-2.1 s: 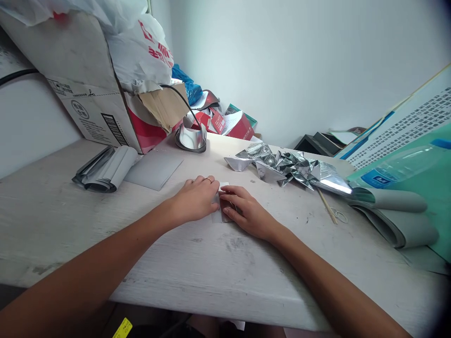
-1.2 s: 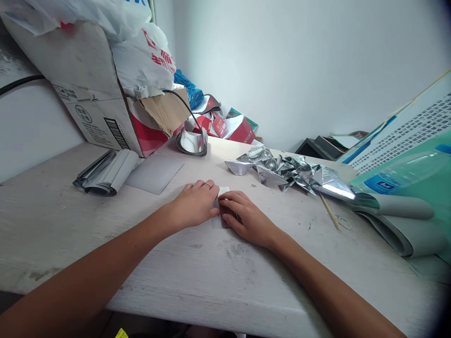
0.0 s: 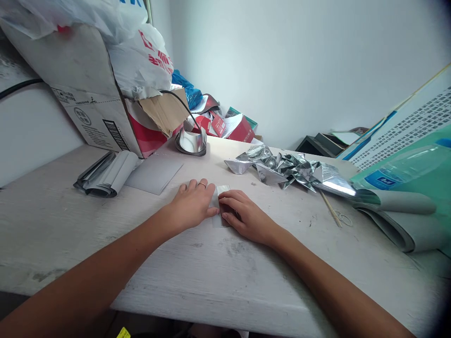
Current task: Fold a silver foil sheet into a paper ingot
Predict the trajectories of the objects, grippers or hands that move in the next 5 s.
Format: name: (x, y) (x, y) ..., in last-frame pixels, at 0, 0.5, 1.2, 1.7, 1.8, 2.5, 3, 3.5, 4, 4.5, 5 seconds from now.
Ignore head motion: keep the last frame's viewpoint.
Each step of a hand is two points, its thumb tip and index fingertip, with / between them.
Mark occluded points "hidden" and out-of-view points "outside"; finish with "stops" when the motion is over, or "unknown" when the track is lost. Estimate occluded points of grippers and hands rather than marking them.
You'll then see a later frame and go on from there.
left hand: (219, 207)/(211, 198) (219, 207)/(211, 198) (220, 207)/(211, 199) (220, 205)/(220, 204) (221, 206)/(219, 206) (223, 205)/(219, 209) (225, 205)/(219, 209) (225, 205)/(221, 206) (227, 212)/(220, 211) (229, 216)/(219, 212) (228, 216)/(220, 212)
right hand: (225, 213)/(218, 207) (223, 215)/(216, 207) (224, 215)/(216, 207) (225, 215)/(222, 209) (225, 215)/(225, 211) (231, 212)/(229, 212) (233, 210)/(230, 214) (234, 205)/(230, 204) (233, 207)/(226, 183) (233, 221)/(226, 190) (232, 227)/(225, 189)

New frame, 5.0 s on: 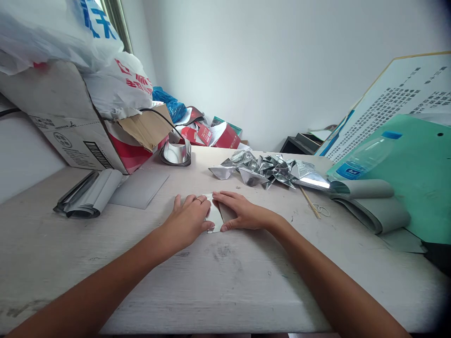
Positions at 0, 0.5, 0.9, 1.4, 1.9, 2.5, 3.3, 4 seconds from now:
folded silver foil sheet: (214, 213) (213, 213) (212, 212) (214, 207) (216, 212) (217, 220) (215, 226) (217, 225)
left hand: (214, 222)/(207, 219) (215, 221)/(207, 217) (217, 223)/(208, 212) (215, 218)/(209, 209) (210, 212)/(204, 220) (214, 219)/(213, 218) (209, 216)/(214, 226) (211, 217)/(213, 226)
right hand: (220, 232)/(211, 196) (222, 230)/(215, 217) (217, 222)/(216, 214) (223, 217)/(223, 205) (224, 216)/(227, 207) (228, 217)/(229, 207) (229, 213)/(227, 211) (225, 213)/(221, 200)

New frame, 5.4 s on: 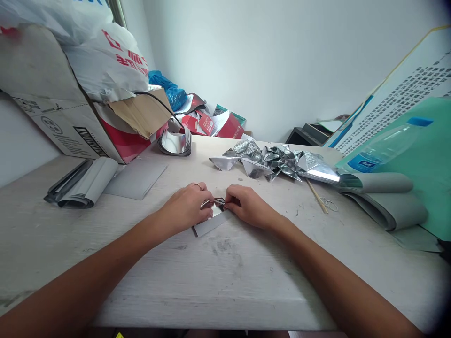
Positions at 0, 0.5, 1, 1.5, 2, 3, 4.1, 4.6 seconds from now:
left hand: (213, 209)/(211, 210) (214, 207)/(212, 205) (213, 209)/(219, 206) (213, 209)/(218, 210) (215, 208)/(222, 207) (212, 210)/(215, 215) (212, 209)/(213, 213) (212, 207)/(216, 211)

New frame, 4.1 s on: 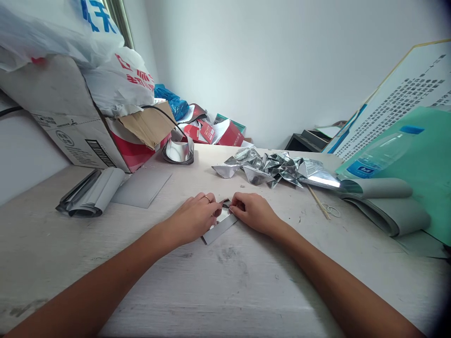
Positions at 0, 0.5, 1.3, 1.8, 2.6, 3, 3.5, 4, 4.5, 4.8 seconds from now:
left hand: (216, 216)/(217, 220) (216, 215)/(220, 218) (216, 214)/(218, 217) (216, 217)/(223, 214) (218, 216)/(219, 215) (218, 215)/(218, 215) (218, 215)/(219, 214) (217, 215)/(218, 215) (217, 214)/(225, 215) (216, 216)/(225, 215)

